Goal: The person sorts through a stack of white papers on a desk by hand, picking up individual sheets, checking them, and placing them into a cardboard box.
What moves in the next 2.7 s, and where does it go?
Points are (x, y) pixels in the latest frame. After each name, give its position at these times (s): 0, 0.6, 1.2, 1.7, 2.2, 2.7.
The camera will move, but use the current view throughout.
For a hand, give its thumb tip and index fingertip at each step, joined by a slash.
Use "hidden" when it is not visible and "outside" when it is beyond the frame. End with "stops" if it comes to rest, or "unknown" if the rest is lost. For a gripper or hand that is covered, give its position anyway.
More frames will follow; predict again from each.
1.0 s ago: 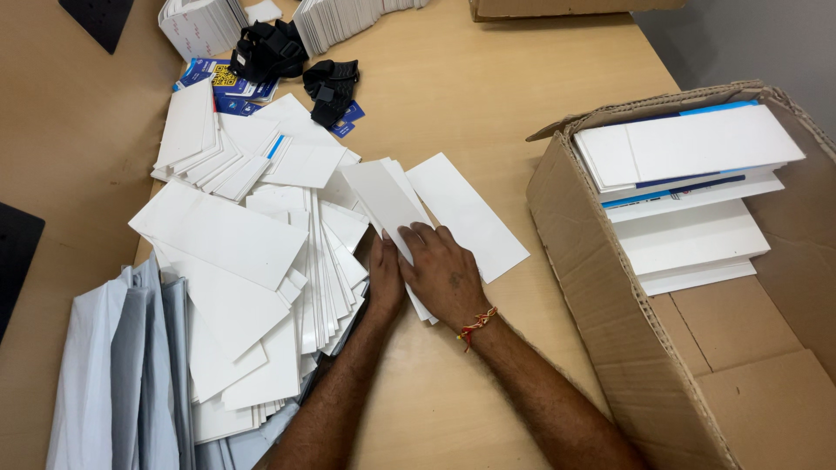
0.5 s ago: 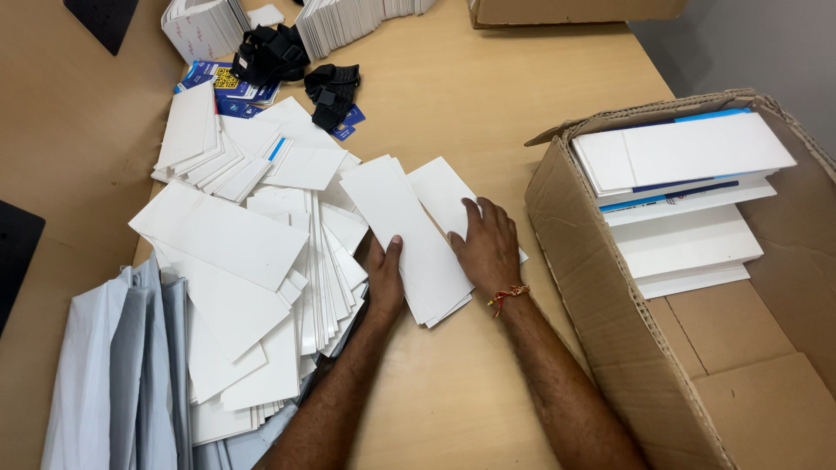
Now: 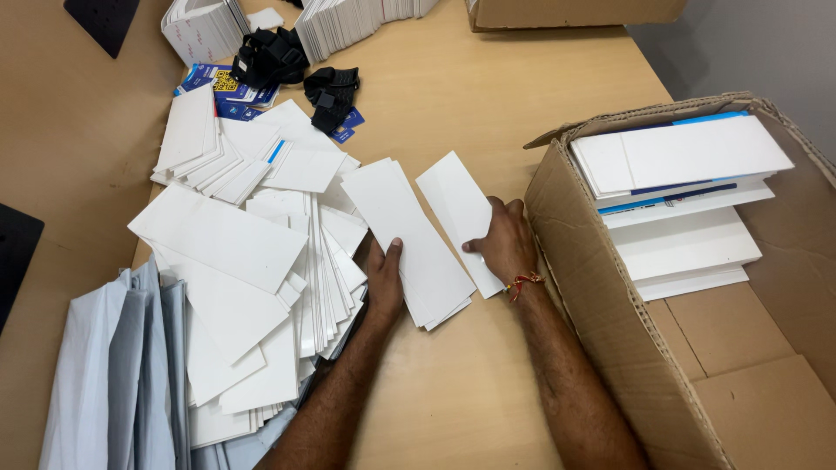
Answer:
stack of white paper cards: (409, 244) (405, 238) (435, 207) (455, 224) (459, 230) (448, 237)
left hand: (397, 239)/(396, 226) (394, 235)/(402, 227) (422, 231)/(405, 203) (453, 237)/(403, 196) (458, 231)/(411, 189) (486, 295)/(414, 252)
right hand: (464, 246)/(488, 198) (408, 267)/(410, 242) (456, 234)/(474, 205) (474, 239)/(500, 194) (479, 231)/(496, 189) (474, 230)/(480, 206)

